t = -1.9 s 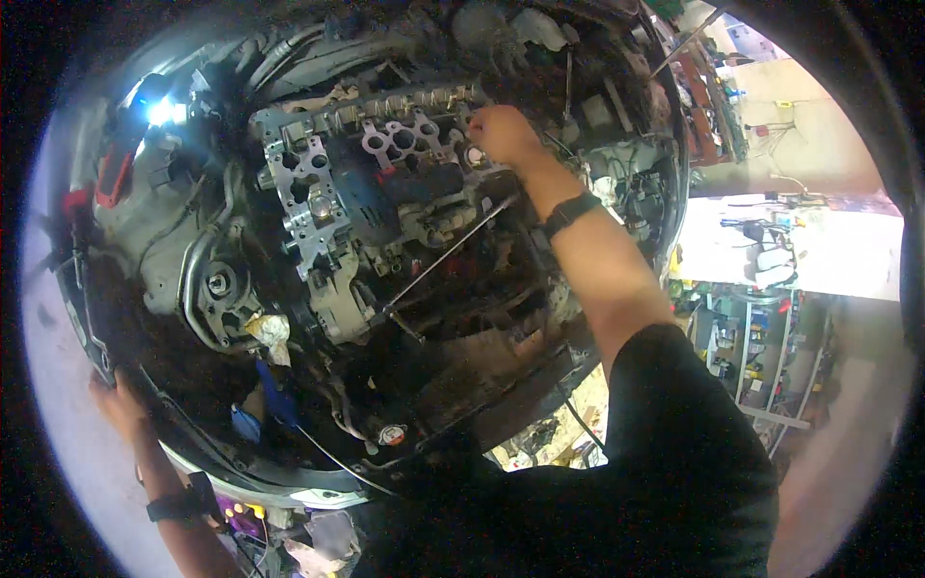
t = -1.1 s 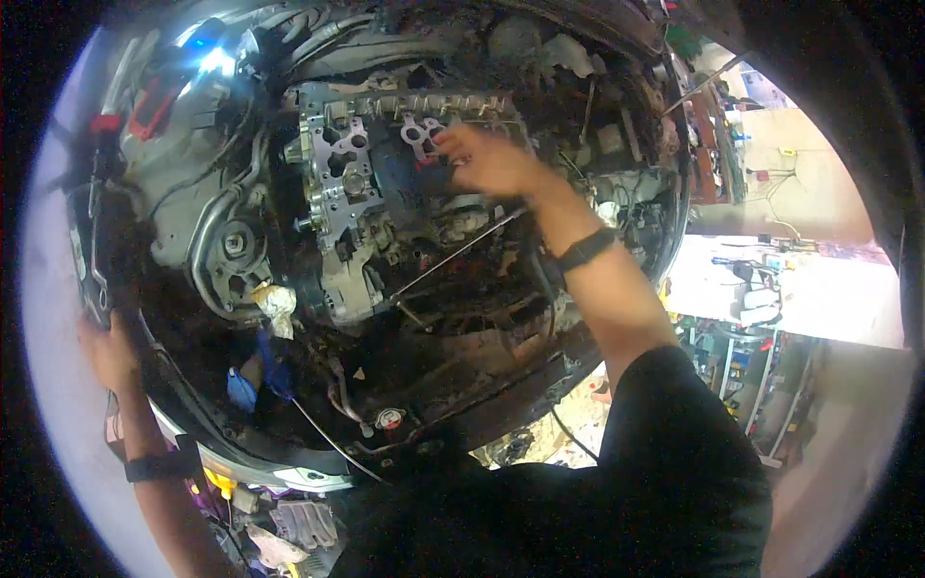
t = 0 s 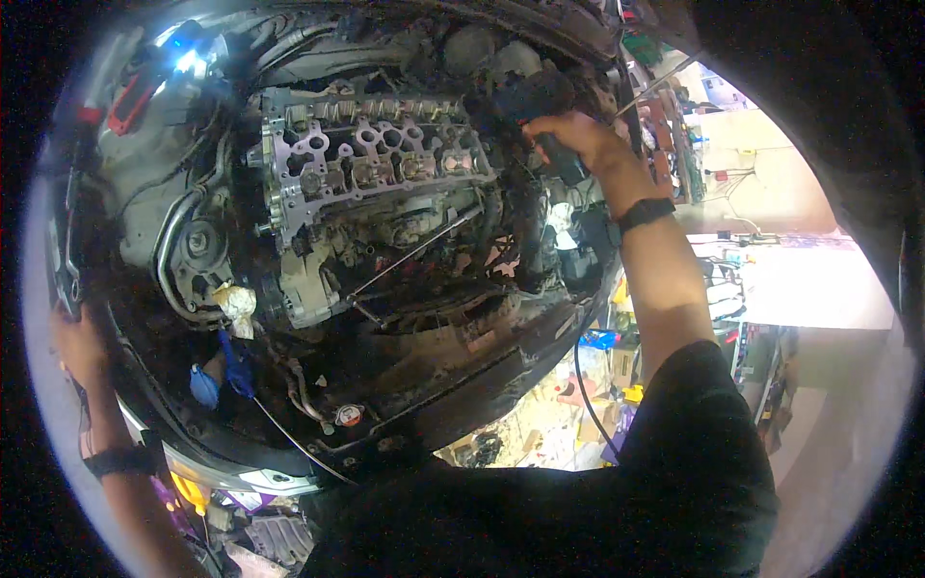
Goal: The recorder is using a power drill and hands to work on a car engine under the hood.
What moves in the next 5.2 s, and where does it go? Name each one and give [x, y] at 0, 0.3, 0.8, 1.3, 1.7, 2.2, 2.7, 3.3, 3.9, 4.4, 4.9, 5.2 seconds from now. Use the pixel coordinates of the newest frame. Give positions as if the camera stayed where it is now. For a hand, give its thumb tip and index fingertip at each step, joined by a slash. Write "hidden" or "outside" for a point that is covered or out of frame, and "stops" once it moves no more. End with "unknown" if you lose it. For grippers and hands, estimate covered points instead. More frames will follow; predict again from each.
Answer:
blue and black power drill: [541, 116] [537, 107] [525, 104] [517, 107] [518, 111] [513, 111] [516, 112] [530, 102] [325, 203] [332, 206] stops
small metal socket bit: hidden hidden hidden hidden hidden hidden hidden hidden hidden hidden [453, 130] [416, 139]
right hand: [529, 129]/[531, 135] [525, 123]/[528, 130] [513, 130]/[518, 137] [511, 132]/[516, 138] [507, 136]/[512, 140] [505, 139]/[505, 139] [506, 141]/[510, 146] [530, 130]/[536, 135] [350, 205]/[340, 174] [413, 144]/[418, 128] [446, 137]/[453, 128] [408, 145]/[419, 140]

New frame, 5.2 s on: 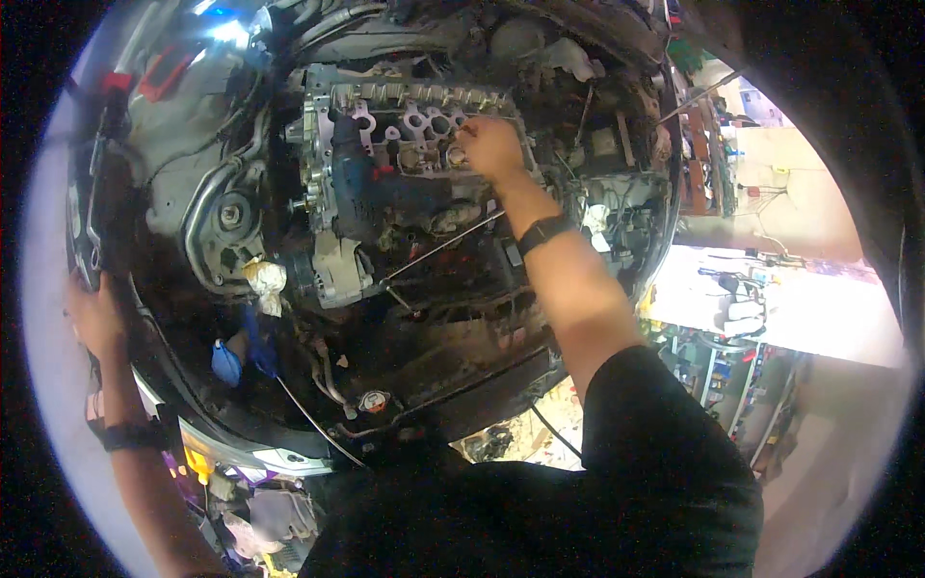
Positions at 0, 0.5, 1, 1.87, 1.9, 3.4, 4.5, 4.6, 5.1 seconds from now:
blue and black power drill: [376, 188] [378, 190] [455, 137] [528, 88] [529, 87] [538, 92] [529, 97] [525, 96] [515, 100]
right hand: [454, 135]/[465, 130] [417, 187]/[416, 139] [462, 161]/[471, 116] [520, 103]/[526, 120] [520, 104]/[526, 121] [528, 118]/[532, 118] [516, 126]/[521, 128] [515, 125]/[520, 125] [508, 130]/[513, 126]

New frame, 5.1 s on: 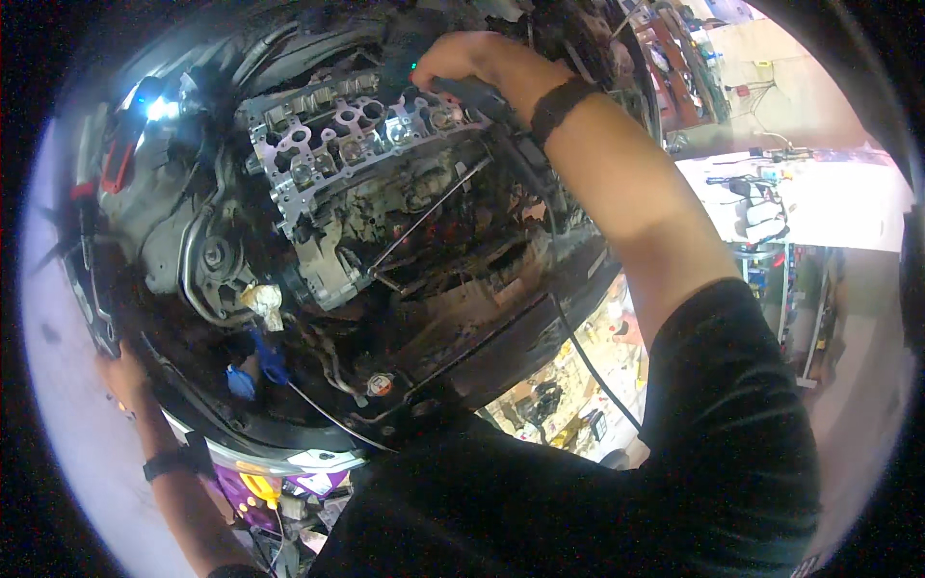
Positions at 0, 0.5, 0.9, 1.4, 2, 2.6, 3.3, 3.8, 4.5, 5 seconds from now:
blue and black power drill: [426, 61] [417, 65] [413, 63] [410, 64] [389, 102] [329, 185] [338, 183] stops
small metal socket bit: hidden hidden hidden hidden hidden hidden [378, 122] [377, 72] [370, 75] hidden
right hand: [425, 92]/[434, 86] [422, 92]/[432, 91] [421, 96]/[428, 92] [420, 100]/[426, 92] [403, 126]/[407, 101] [354, 193]/[335, 162] [378, 125]/[379, 117] [372, 76]/[377, 69] [367, 77]/[375, 72] [370, 76]/[377, 55]

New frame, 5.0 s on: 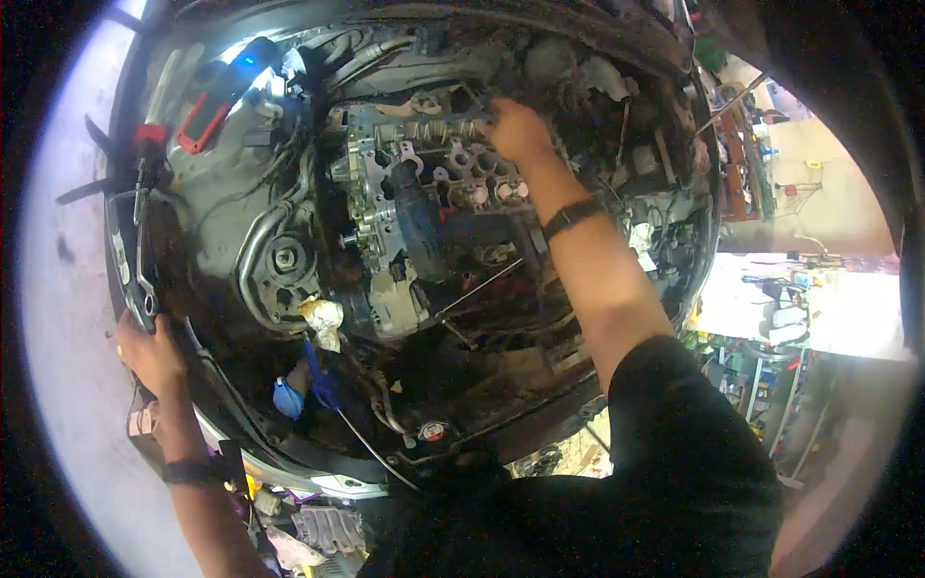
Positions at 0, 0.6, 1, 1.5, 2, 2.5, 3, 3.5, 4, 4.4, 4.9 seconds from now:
blue and black power drill: [441, 225] [444, 219] [573, 87] [561, 87] [548, 82] [547, 82] [550, 81] [548, 85] [547, 87] stops
right hand: [487, 123]/[497, 104] [474, 221]/[462, 182] [564, 101]/[571, 109] [550, 104]/[557, 111] [540, 104]/[545, 108] [544, 99]/[552, 94] [541, 102]/[546, 105] [546, 104]/[548, 104] [539, 104]/[544, 106] [543, 112]/[546, 113] [535, 108]/[535, 109]

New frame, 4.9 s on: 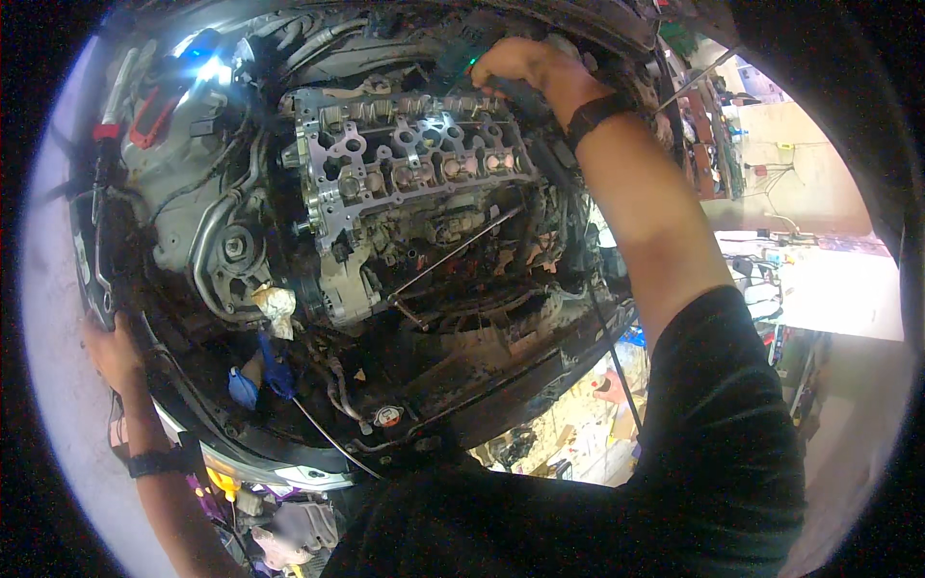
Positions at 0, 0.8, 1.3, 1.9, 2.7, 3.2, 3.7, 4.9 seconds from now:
blue and black power drill: [480, 62] [475, 68] [510, 78] [475, 167] [443, 202] [443, 202] [443, 202] [455, 58]
small metal socket bit: hidden hidden hidden hidden [431, 96] [390, 102] [380, 104] hidden
right hand: [481, 82]/[481, 83] [483, 91]/[490, 90] [530, 97]/[534, 64] [507, 177]/[496, 142] [429, 101]/[434, 96] [386, 107]/[391, 100] [384, 104]/[394, 97] [462, 85]/[483, 92]

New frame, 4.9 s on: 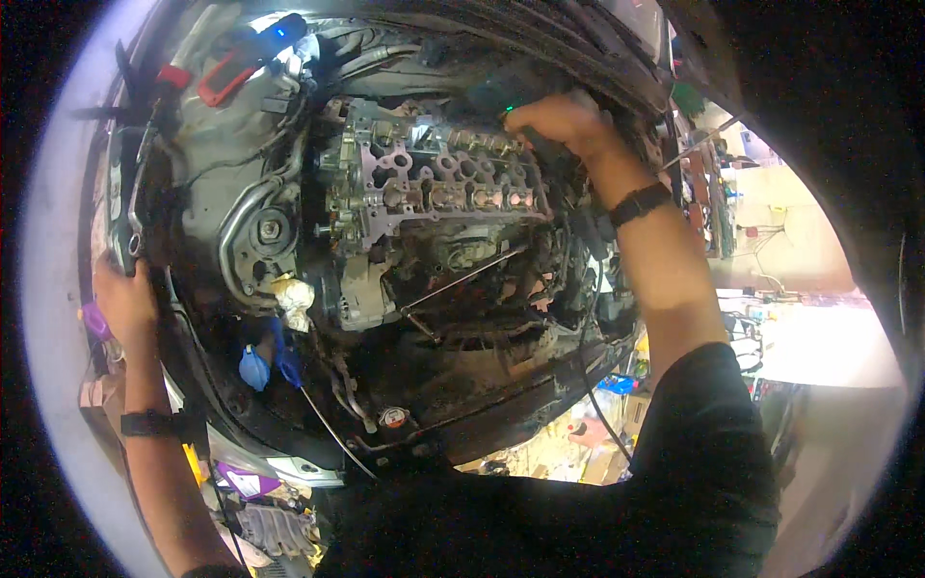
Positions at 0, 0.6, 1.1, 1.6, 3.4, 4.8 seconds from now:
blue and black power drill: [520, 107] [501, 97] [492, 92] [490, 100] [521, 102] [446, 242]
right hand: [516, 129]/[530, 139] [501, 114]/[509, 121] [491, 112]/[490, 115] [486, 118]/[490, 122] [524, 130]/[529, 130] [424, 139]/[431, 132]

